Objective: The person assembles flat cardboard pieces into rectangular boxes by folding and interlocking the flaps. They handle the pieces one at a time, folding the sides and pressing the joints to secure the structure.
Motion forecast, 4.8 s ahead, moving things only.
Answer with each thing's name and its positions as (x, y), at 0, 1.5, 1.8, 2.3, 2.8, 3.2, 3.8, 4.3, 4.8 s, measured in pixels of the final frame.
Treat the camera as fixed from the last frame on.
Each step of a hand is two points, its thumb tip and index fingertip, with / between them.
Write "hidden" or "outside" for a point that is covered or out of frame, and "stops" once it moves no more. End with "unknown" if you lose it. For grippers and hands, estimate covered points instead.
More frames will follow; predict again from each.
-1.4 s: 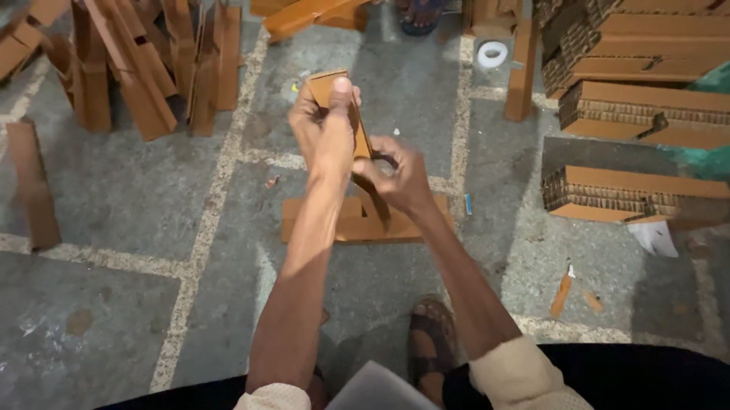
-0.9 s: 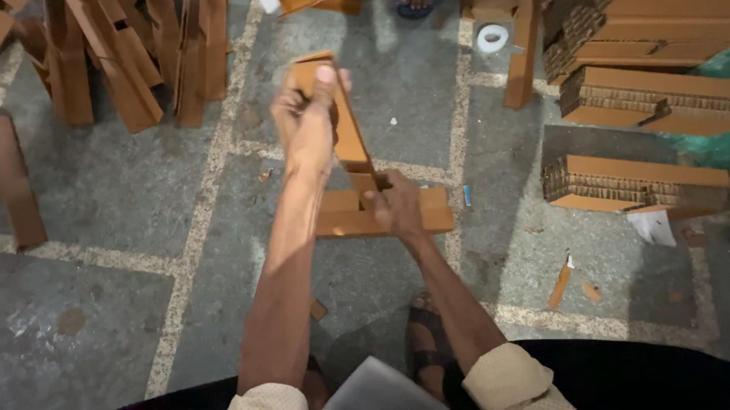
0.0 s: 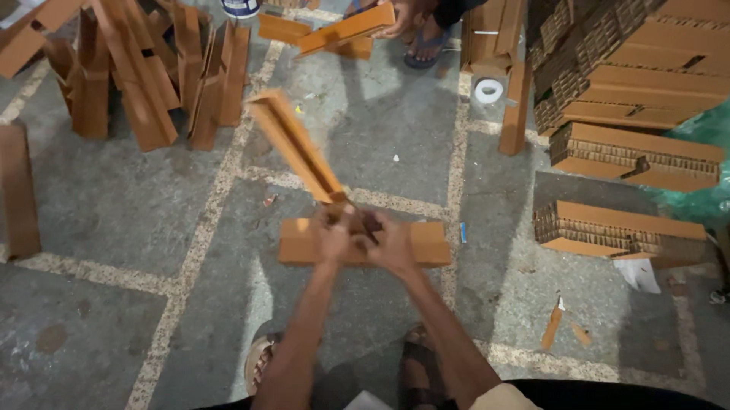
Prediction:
notched brown cardboard angle piece: (333, 198) (282, 193) (288, 185) (310, 189) (340, 195) (364, 234) stops
left hand: (348, 206)/(346, 205) (301, 189)/(296, 187) (304, 190)/(309, 188) (331, 211)/(332, 191) (189, 193)/(246, 167) (271, 198)/(278, 193) (371, 258)/(339, 209) (371, 267)/(349, 214) (368, 260)/(350, 212)
right hand: (356, 240)/(359, 216) (363, 232)/(362, 238) (383, 236)/(355, 233) (397, 245)/(373, 247) (443, 215)/(436, 202) (444, 216)/(444, 203) (434, 212)/(435, 209) (435, 215)/(437, 213) (434, 214)/(435, 215)

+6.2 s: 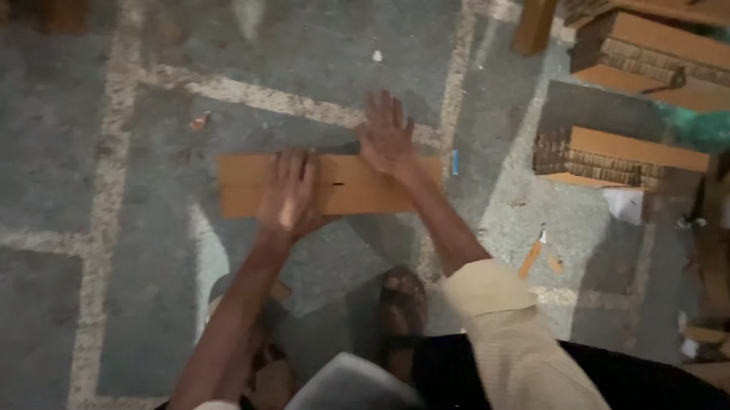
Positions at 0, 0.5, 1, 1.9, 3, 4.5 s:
left hand: (338, 212)/(312, 151) (335, 212)/(317, 156) (330, 209)/(315, 154) (229, 175)/(216, 154) (231, 169)/(240, 164) (224, 168)/(233, 166)
right hand: (356, 125)/(370, 91) (349, 148)/(349, 130) (340, 172)/(347, 158) (402, 163)/(434, 156) (422, 167)/(441, 150) (451, 142)/(426, 154)

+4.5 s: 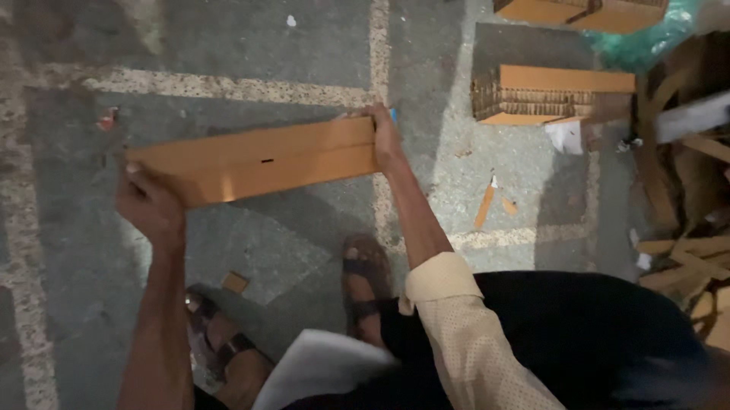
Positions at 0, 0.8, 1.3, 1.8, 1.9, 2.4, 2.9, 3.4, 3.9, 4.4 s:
notched brown cardboard angle piece: (263, 162) (283, 155) (283, 155) (280, 155) (275, 152) (273, 155) (270, 152) (264, 161) (265, 160) (270, 164)
left hand: (133, 159)/(147, 157) (146, 163)/(149, 152) (87, 177)/(131, 142) (95, 176)/(153, 144) (99, 165)/(155, 149) (131, 157)/(155, 151) (129, 160)/(156, 155) (291, 211)/(245, 129) (292, 184)/(242, 128) (298, 188)/(249, 127)
right hand: (381, 101)/(359, 117) (381, 103)/(368, 115) (385, 107)/(368, 116) (382, 106)/(365, 113) (374, 104)/(357, 114) (388, 97)/(357, 116) (383, 93)/(355, 115) (291, 148)/(298, 115) (303, 142)/(301, 120) (262, 111)/(281, 136)

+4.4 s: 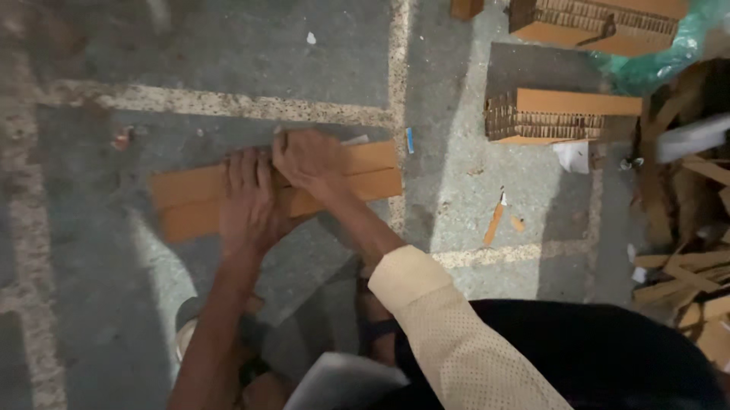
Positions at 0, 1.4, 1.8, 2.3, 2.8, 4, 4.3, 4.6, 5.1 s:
left hand: (312, 214)/(267, 151) (311, 214)/(269, 150) (310, 209)/(267, 149) (305, 208)/(265, 149) (309, 206)/(263, 149) (231, 223)/(189, 158) (235, 220)/(189, 160) (214, 227)/(193, 153) (197, 226)/(185, 157)
right hand: (279, 134)/(296, 158) (308, 139)/(320, 149) (299, 132)/(310, 139) (316, 202)/(326, 141) (334, 205)/(324, 144) (350, 204)/(357, 143) (353, 200)/(357, 141) (363, 202)/(361, 138) (375, 203)/(371, 143)

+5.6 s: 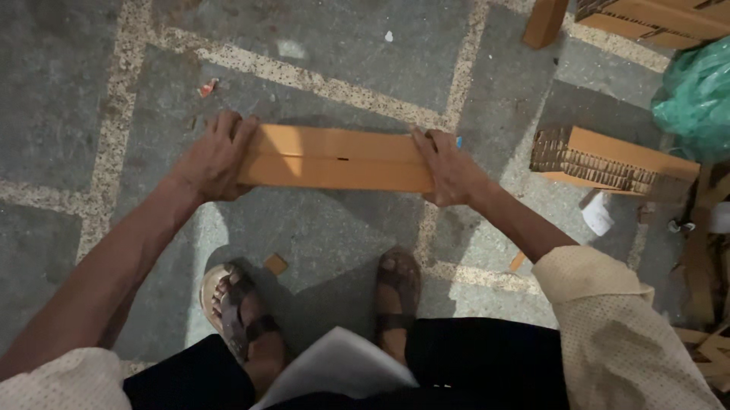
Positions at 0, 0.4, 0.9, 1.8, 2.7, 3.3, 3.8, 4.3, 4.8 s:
right hand: (423, 196)/(418, 128) (423, 193)/(416, 127) (439, 192)/(421, 135) (410, 192)/(416, 131) (335, 185)/(354, 124) (326, 197)/(335, 122) (318, 188)/(330, 121) (295, 185)/(288, 116) (265, 181)/(263, 110)

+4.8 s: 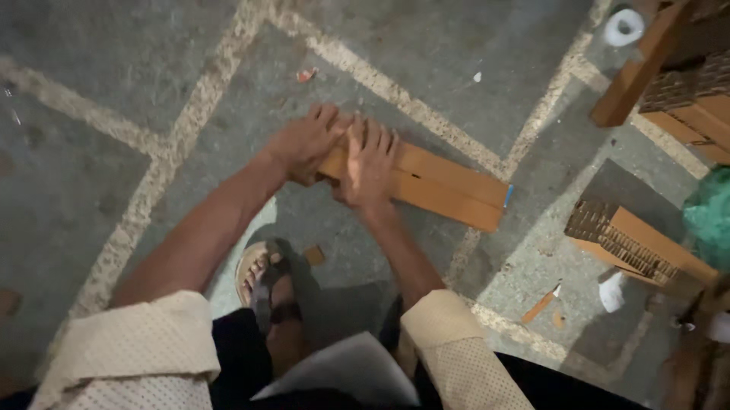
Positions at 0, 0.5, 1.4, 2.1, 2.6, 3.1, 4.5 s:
notched brown cardboard angle piece: hidden (279, 67) (279, 67) (279, 67) (273, 64) (265, 38) (428, 58)
left hand: (315, 183)/(350, 116) (313, 179)/(345, 116) (383, 146)/(378, 110) (335, 123)/(300, 80) (261, 73)/(256, 70) (282, 46)/(268, 50) (385, 144)/(373, 110)
right hand: (331, 176)/(357, 113) (351, 194)/(359, 122) (379, 200)/(398, 129) (373, 198)/(395, 130) (371, 202)/(391, 132) (374, 205)/(395, 136) (374, 198)/(395, 140)

